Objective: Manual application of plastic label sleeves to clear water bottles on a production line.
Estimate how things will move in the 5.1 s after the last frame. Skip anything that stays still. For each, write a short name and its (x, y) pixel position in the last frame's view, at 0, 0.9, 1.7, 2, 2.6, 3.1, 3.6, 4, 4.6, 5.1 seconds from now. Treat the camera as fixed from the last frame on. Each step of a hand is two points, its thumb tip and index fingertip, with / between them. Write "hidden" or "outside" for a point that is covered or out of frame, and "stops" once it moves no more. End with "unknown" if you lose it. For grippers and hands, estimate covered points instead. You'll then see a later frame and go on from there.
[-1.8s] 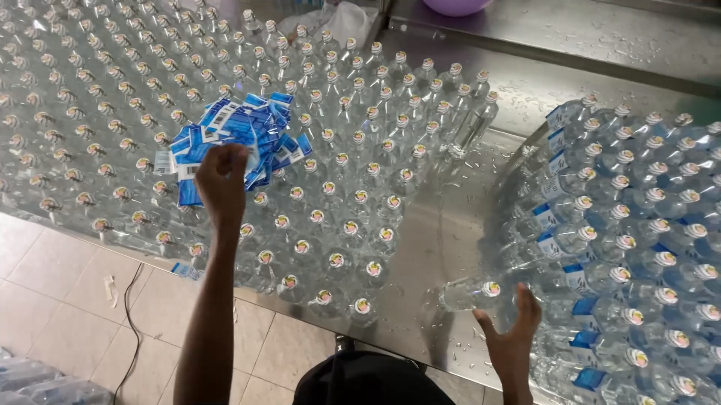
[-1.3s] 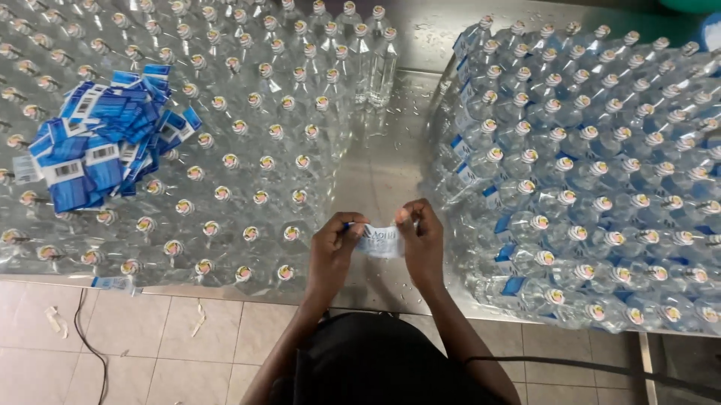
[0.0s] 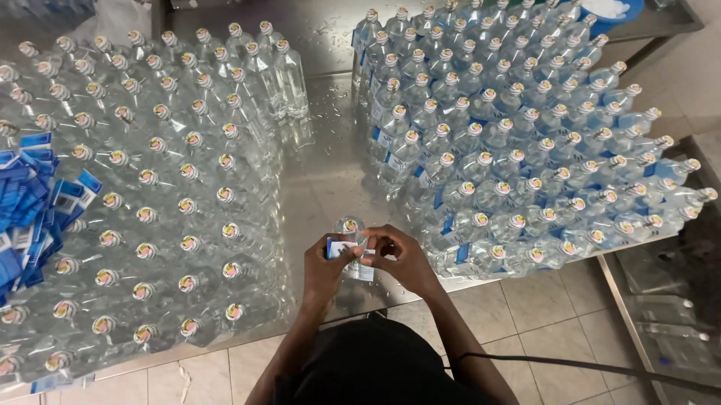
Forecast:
blue and white label sleeve: (349, 252) (362, 254) (358, 267) (350, 225) (335, 230) (343, 229) (345, 236) hidden hidden hidden
left hand: (364, 247)/(350, 243) (362, 250)/(373, 241) (341, 262)/(347, 253) (338, 217)/(337, 207) (338, 235)/(334, 217) (333, 222)/(339, 212) (327, 227)/(330, 213) (327, 229)/(337, 217) (332, 247)/(331, 239) (331, 239)/(330, 233)
right hand: (363, 262)/(365, 234) (363, 288)/(373, 279) (364, 301)/(377, 305) (363, 260)/(373, 256) (348, 258)/(354, 243) (362, 227)/(361, 216) (356, 238)/(366, 213) (361, 240)/(363, 219) (367, 230)/(365, 225) (365, 230)/(365, 226)

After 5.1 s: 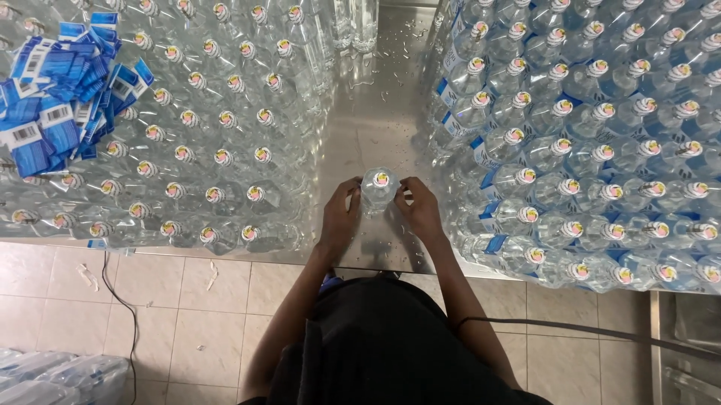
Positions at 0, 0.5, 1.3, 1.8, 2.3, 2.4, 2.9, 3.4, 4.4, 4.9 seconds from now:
clear water bottle: (379, 189) (379, 188) (413, 175) (458, 143) stops
blue and white label sleeve: hidden hidden (400, 179) (445, 149) stops
clear water bottle: (364, 24) (364, 24) (364, 24) (364, 24) (383, 0) (370, 29) (347, 172) (355, 168) stops
blue and white label sleeve: hidden hidden hidden hidden hidden hidden hidden (311, 182) (367, 200) (370, 217)
left hand: (359, 190)/(361, 184) (358, 186)/(359, 182) (383, 179)/(381, 164) (291, 284)/(297, 278) (68, 236)/(92, 231) (58, 191)/(51, 171) (46, 173)/(39, 168) (293, 181)/(299, 167) (360, 200)/(352, 181) (363, 213)/(353, 205)
right hand: (398, 190)/(400, 185) (399, 189)/(400, 186) (390, 191)/(409, 207) (368, 128)/(379, 112) (360, 17)/outside (349, 47)/(390, 23) (326, 184)/(356, 166) (335, 172)/(329, 151) (389, 180)/(392, 171) (373, 219)/(398, 186)

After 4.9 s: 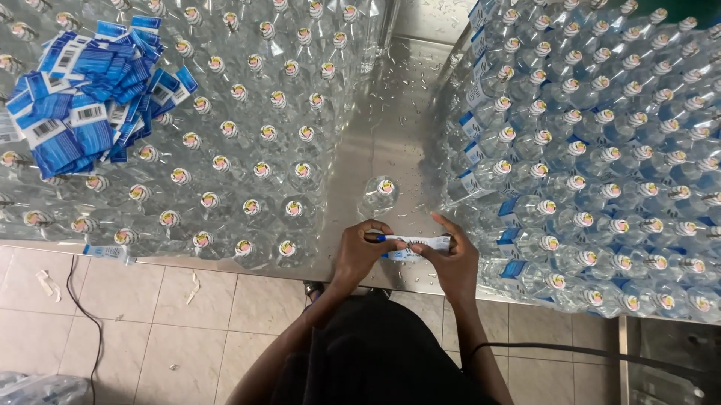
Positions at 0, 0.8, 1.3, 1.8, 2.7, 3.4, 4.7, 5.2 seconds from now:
blue and white label sleeve: (410, 245) (401, 238) (393, 252) (394, 236) (381, 189) stops
left hand: (405, 242)/(393, 233) (380, 217)/(393, 222) (381, 229)/(388, 215) (376, 215)/(378, 205) (366, 178)/(369, 172) (373, 185)/(374, 171) (371, 192)/(372, 172) (368, 183)/(376, 172)
right hand: (413, 247)/(437, 216) (412, 247)/(408, 232) (411, 260)/(400, 251) (419, 231)/(408, 221) (405, 178)/(399, 177) (403, 184)/(396, 173) (399, 197)/(396, 175) (391, 201)/(395, 177)

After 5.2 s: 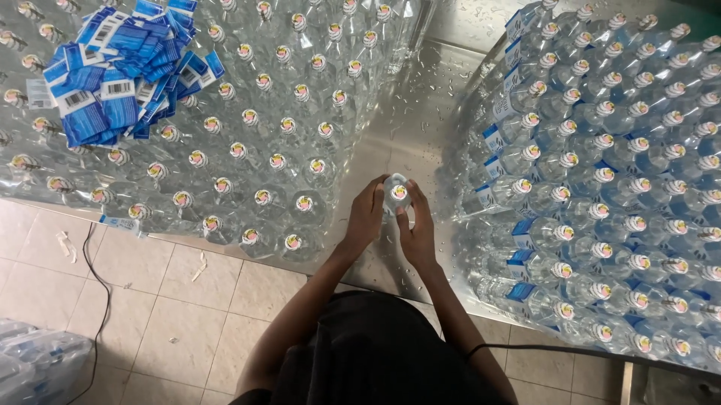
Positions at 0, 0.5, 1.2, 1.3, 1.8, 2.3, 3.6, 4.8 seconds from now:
blue and white label sleeve: (394, 196) (394, 200) hidden hidden hidden hidden hidden (378, 204)
left hand: (380, 185)/(390, 175) (375, 187)/(386, 178) (373, 186)/(383, 176) (372, 186)/(382, 178) (372, 199)/(380, 179) (379, 208)/(377, 180) (372, 197)/(378, 181) (373, 202)/(373, 197)
right hand: (401, 206)/(408, 182) (396, 208)/(412, 181) (415, 190)/(407, 181) (412, 187)/(402, 180) (415, 200)/(407, 184) (403, 212)/(409, 186) (415, 198)/(410, 184) (418, 198)/(410, 179)

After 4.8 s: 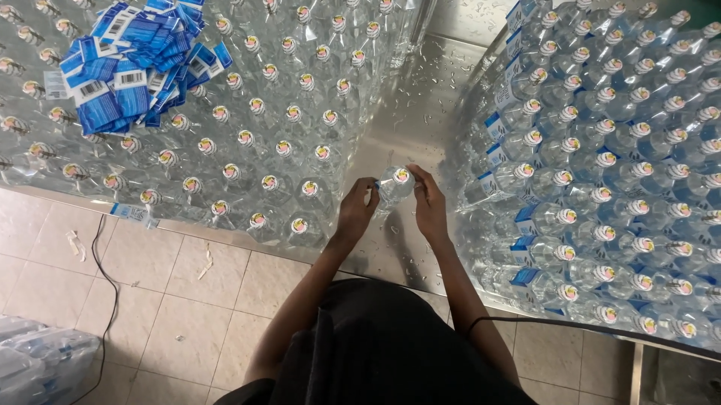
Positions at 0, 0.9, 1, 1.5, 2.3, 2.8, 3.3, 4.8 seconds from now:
clear water bottle: (394, 186) (458, 214) (478, 215) (500, 204) stops
blue and white label sleeve: (381, 189) (442, 216) (463, 217) (485, 208) stops
clear water bottle: hidden hidden hidden (418, 8) (434, 1) (416, 79) (382, 193) (401, 185)
blue and white label sleeve: hidden hidden hidden (95, 108) (95, 108) (95, 108) (94, 125) (384, 209)
left hand: (376, 188)/(376, 183) (430, 215)/(433, 205) (436, 215)/(438, 199) (362, 277)/(365, 273) (133, 237)/(155, 239) (102, 140)/(95, 114) (65, 133)/(53, 131) (380, 214)/(374, 196)
right hand: (420, 182)/(412, 164) (425, 229)/(465, 219) (438, 226)/(460, 238) (418, 208)/(420, 203) (427, 16)/outside (411, 91)/(432, 62) (384, 205)/(392, 164) (397, 212)/(400, 213)

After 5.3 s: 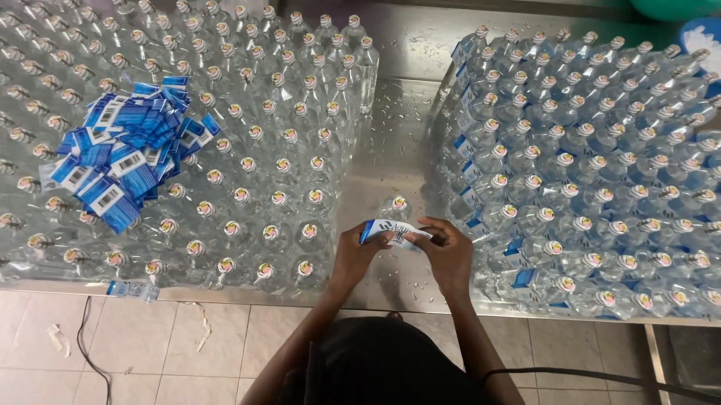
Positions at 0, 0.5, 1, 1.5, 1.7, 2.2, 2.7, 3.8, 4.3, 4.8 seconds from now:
blue and white label sleeve: (394, 232) (387, 240) (410, 260) (387, 256) (398, 260) (412, 257) (397, 298) (402, 274) (397, 283) (398, 281)
left hand: (395, 232)/(390, 228) (396, 236)/(385, 226) (385, 232)/(395, 234) (383, 239)/(389, 230) (384, 237)/(387, 230) (394, 230)/(400, 222) (377, 229)/(386, 233) (390, 244)/(395, 251) (392, 262)/(391, 259) (394, 248)/(397, 265)
right hand: (405, 235)/(418, 222) (406, 238)/(404, 224) (415, 240)/(405, 233) (419, 256)/(405, 251) (425, 267)/(414, 261) (437, 238)/(417, 226) (423, 258)/(401, 254) (425, 247)/(417, 237) (412, 255)/(401, 251) (411, 260)/(410, 269)

